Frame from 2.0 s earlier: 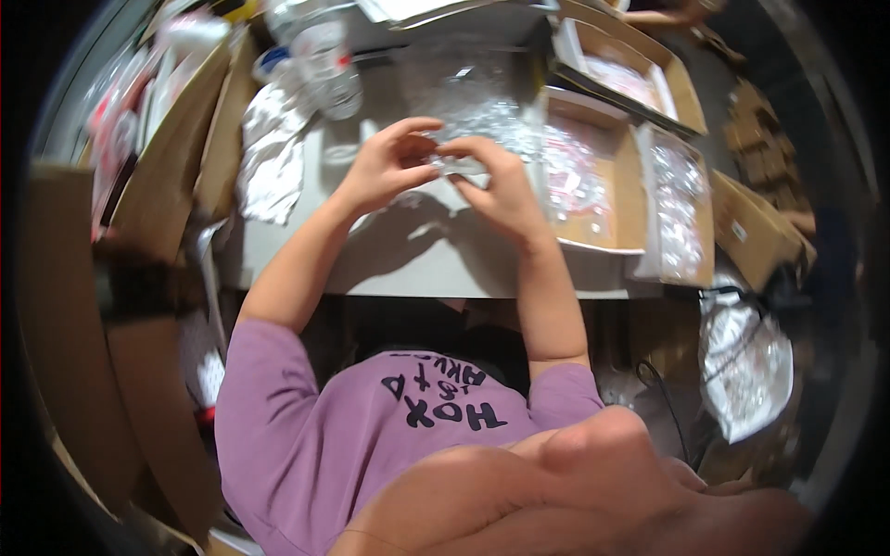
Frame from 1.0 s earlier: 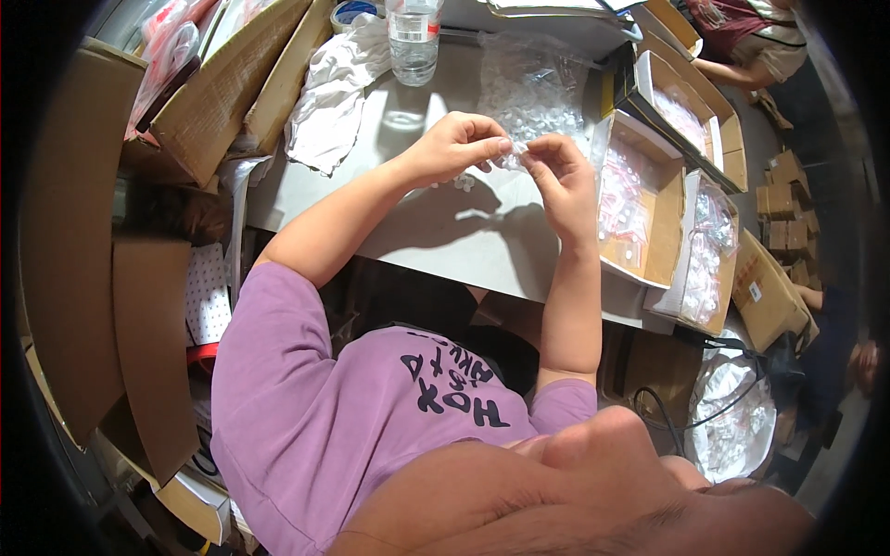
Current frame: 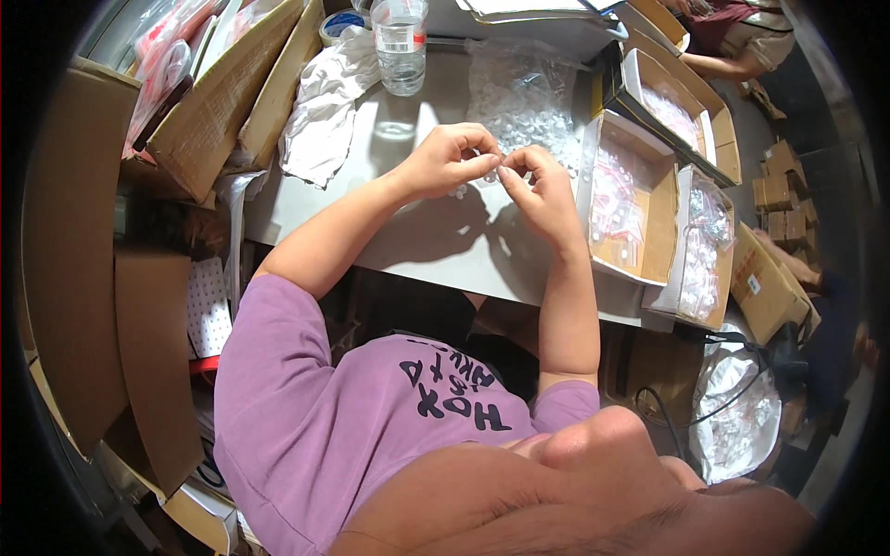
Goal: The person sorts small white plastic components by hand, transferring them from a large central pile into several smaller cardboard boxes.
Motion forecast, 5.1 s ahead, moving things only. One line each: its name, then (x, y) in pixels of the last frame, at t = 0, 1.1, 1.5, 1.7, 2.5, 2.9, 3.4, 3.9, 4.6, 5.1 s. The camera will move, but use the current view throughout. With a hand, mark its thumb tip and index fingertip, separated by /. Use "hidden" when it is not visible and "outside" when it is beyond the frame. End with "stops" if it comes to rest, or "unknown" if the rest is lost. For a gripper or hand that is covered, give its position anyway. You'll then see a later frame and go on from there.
small clear zip bag: hidden hidden hidden (636, 240) (488, 154) (457, 126) (452, 108) (458, 112) (457, 124) (456, 131)
left hand: (497, 163)/(497, 162) (496, 158)/(500, 141) (502, 164)/(508, 144) (499, 171)/(506, 150) (483, 164)/(493, 145) (458, 122)/(465, 117) (439, 98)/(444, 99) (446, 106)/(455, 98) (458, 119)/(450, 122) (460, 137)/(454, 127)
right hand: (505, 174)/(507, 165) (677, 238)/(685, 234) (634, 229)/(641, 212) (642, 232)/(646, 214) (495, 159)/(510, 129) (475, 172)/(471, 154) (451, 192)/(450, 182) (469, 179)/(468, 176) (479, 153)/(477, 143) (510, 133)/(495, 126)

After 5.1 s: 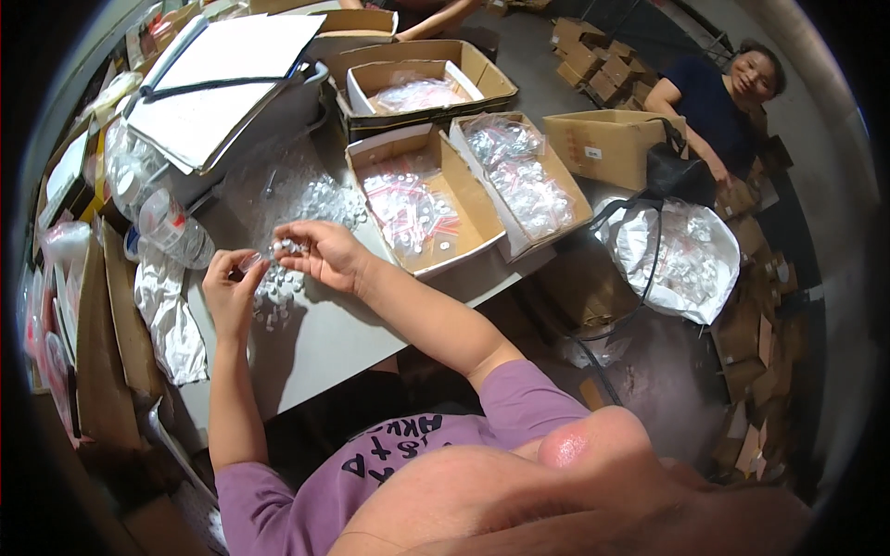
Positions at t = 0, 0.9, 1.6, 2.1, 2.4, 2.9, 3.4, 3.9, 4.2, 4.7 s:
small clear zip bag: (256, 260) (258, 252) (262, 252) (298, 267) (303, 265) (302, 266) (287, 266) (289, 258) (292, 251) (292, 270)
handful of small white plastic discs: (289, 247) (295, 249) (306, 249) (292, 250) (297, 255) (304, 265) (288, 266) (290, 260) (293, 254) hidden
left hand: (262, 263)/(252, 258) (268, 255)/(255, 244) (273, 253)/(260, 243) (313, 278)/(301, 264) (316, 273)/(304, 258) (316, 273)/(304, 256) (300, 269)/(289, 251) (294, 273)/(292, 246) (288, 259)/(288, 248) (285, 266)/(282, 263)
right hand: (295, 226)/(281, 231) (302, 232)/(284, 234) (302, 245)/(288, 240) (304, 217)/(281, 233) (313, 218)/(287, 239) (316, 220)/(286, 245) (296, 247)/(292, 255) (298, 259)/(294, 249) (299, 256)/(296, 243) (298, 268)/(302, 259)

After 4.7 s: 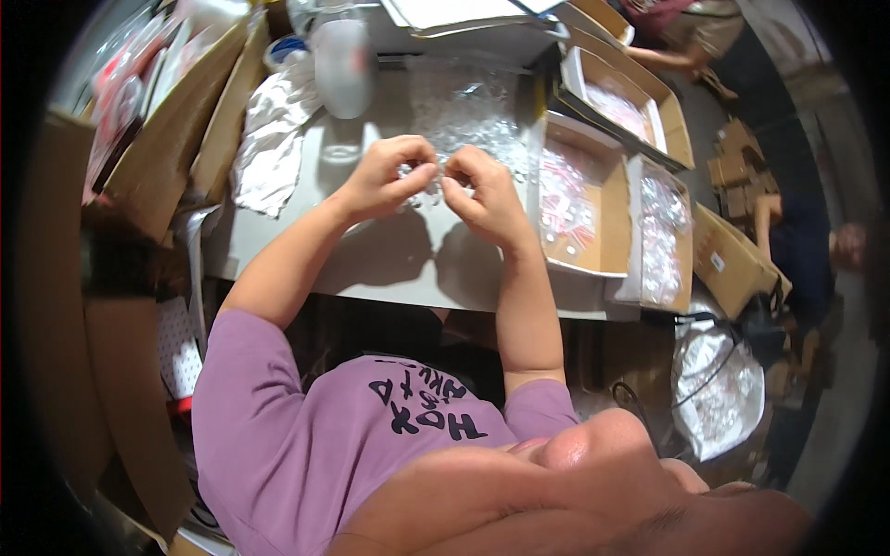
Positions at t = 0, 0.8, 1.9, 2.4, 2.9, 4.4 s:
small clear zip bag: (437, 181) (645, 242) hidden hidden hidden hidden
small clear zip bag: hidden hidden (594, 194) (452, 169) (407, 141) (404, 147)
left hand: (433, 173)/(430, 168) (441, 172)/(443, 158) (450, 192)/(457, 167) (441, 184)/(442, 169) (408, 136)/(410, 135) (406, 140)/(400, 137)
right hand: (446, 184)/(453, 178) (636, 236)/(644, 237) (586, 205)/(595, 179) (459, 191)/(461, 154) (428, 206)/(424, 176) (415, 196)/(415, 181)

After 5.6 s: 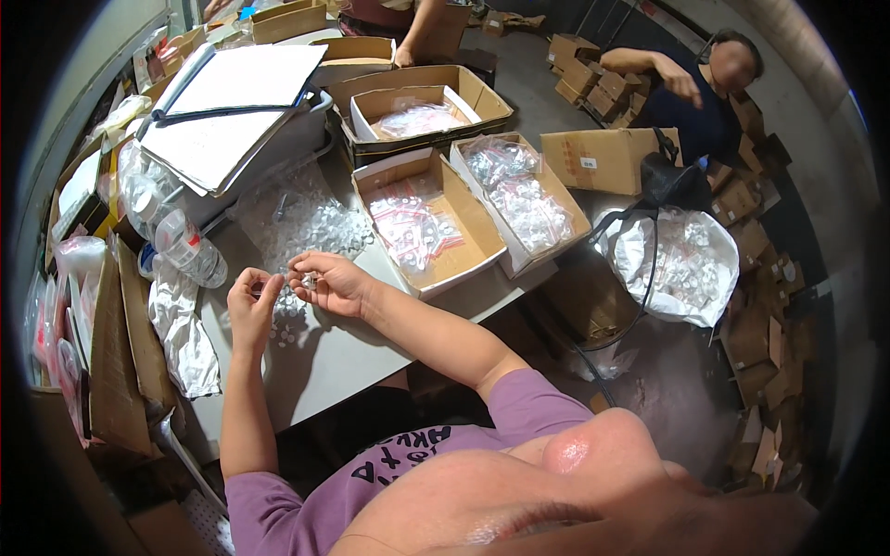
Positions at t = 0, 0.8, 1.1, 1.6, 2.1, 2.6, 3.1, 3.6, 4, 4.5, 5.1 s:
small clear zip bag: (278, 284) (273, 277) (279, 281) (278, 282) (301, 288) (281, 279) (293, 279) (317, 290) (310, 295) (290, 309) (297, 293)
handful of small white plastic discs: (309, 281) (299, 288) (314, 286) (316, 275) (312, 261) (315, 280) (320, 274) (302, 288) hidden hidden hidden
left hand: (279, 277)/(270, 284) (273, 270)/(264, 290) (282, 272)/(271, 286) (288, 278)/(275, 290) (316, 294)/(298, 297) (289, 282)/(275, 287) (304, 287)/(286, 295) (328, 303)/(322, 295) (332, 304)/(324, 291) (306, 323)/(305, 310) (292, 290)/(289, 290)
right hand: (299, 266)/(294, 262) (295, 273)/(286, 272) (304, 274)/(289, 272) (309, 253)/(294, 257) (327, 240)/(295, 227) (307, 268)/(289, 260) (311, 252)/(294, 253) (325, 242)/(287, 262) (333, 254)/(281, 275) (302, 318)/(291, 308) (301, 290)/(307, 281)

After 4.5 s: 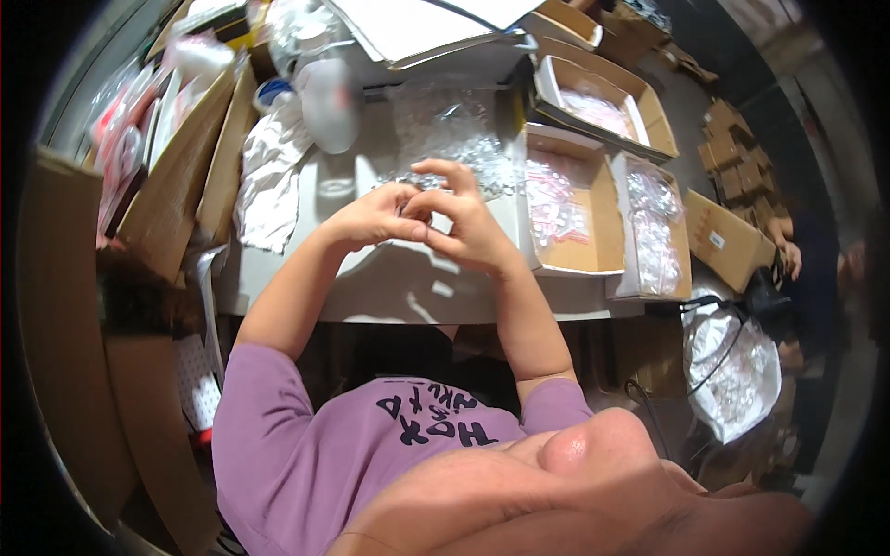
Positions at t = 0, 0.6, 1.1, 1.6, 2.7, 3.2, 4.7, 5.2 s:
small clear zip bag: (414, 213) (427, 202) (415, 202) (604, 226) hidden hidden hidden hidden
small clear zip bag: hidden hidden hidden hidden hidden (570, 202) (407, 153) (414, 161)
left hand: (426, 235)/(426, 221) (424, 195)/(419, 194) (412, 195)/(407, 197) (423, 196)/(419, 195) (442, 210)/(444, 197) (446, 212)/(449, 199) (411, 155)/(412, 148) (419, 165)/(418, 161)
right hand: (421, 227)/(416, 212) (435, 201)/(443, 196) (425, 207)/(429, 198) (616, 230)/(619, 228) (604, 221)/(616, 214) (565, 200)/(575, 194) (455, 216)/(440, 208) (431, 234)/(431, 224)

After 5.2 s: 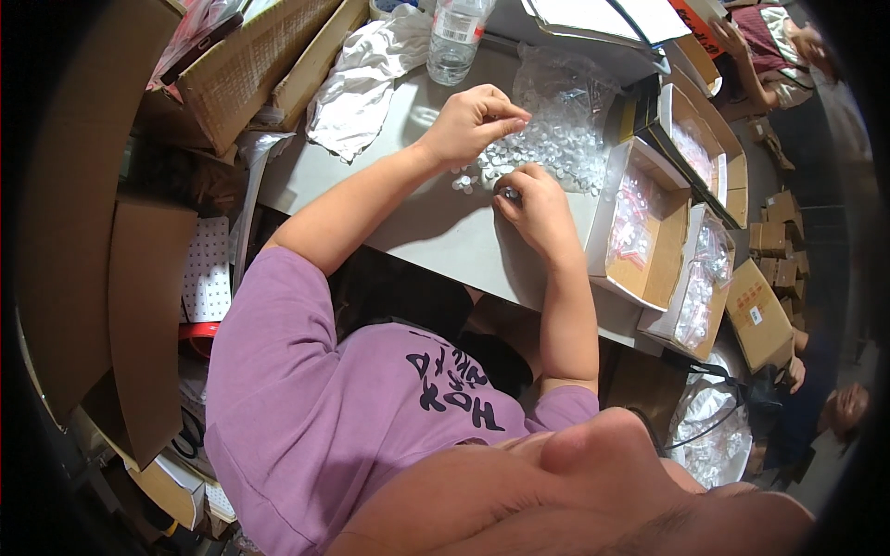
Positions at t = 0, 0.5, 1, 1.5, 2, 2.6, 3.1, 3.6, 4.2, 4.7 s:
small clear zip bag: (516, 122) (504, 133) (512, 166) (505, 170) (504, 166) (496, 157) (500, 170) (517, 171) (533, 163) (497, 161)
handful of small white plastic discs: (509, 193) (505, 193) (547, 183) hidden hidden (496, 158) (500, 171) (521, 170) hidden hidden
left hand: (520, 129)/(519, 124) (522, 151)/(506, 142) (510, 183)/(498, 170) (512, 189)/(521, 173) (514, 193)/(531, 174) (516, 128)/(508, 159) (510, 96)/(531, 170) (524, 120)/(542, 176) (533, 157)/(526, 161) (501, 152)/(494, 155)
right hand: (503, 199)/(505, 189) (507, 197)/(503, 187) (528, 181)/(527, 171) (514, 175)/(516, 164) (519, 173)/(520, 162) (553, 158)/(549, 152) (541, 169)/(530, 155) (535, 167)/(532, 170) (537, 166)/(536, 159) (507, 167)/(510, 165)

